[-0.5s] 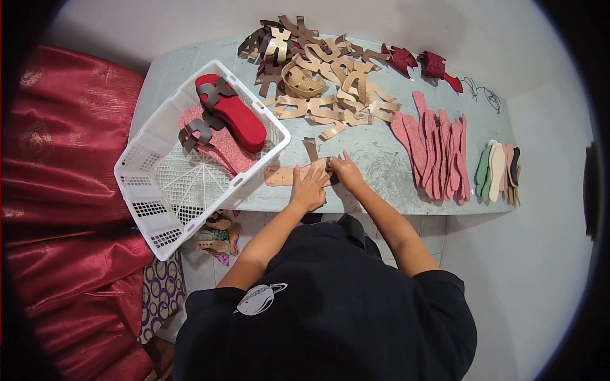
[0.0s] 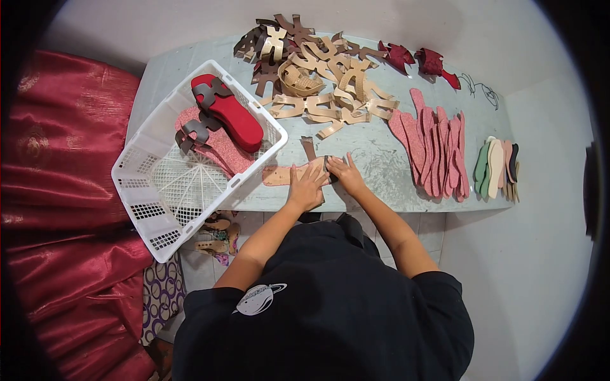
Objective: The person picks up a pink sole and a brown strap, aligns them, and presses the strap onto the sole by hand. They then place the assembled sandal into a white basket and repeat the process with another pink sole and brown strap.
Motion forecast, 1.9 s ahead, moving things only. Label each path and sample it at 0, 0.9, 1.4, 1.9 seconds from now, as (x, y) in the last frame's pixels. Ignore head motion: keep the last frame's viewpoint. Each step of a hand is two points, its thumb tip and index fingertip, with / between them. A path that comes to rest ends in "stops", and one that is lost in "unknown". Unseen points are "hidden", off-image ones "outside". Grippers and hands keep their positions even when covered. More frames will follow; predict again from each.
left hand: (318, 190)/(327, 174) (302, 199)/(309, 174) (316, 198)/(317, 185) (315, 179)/(309, 177)

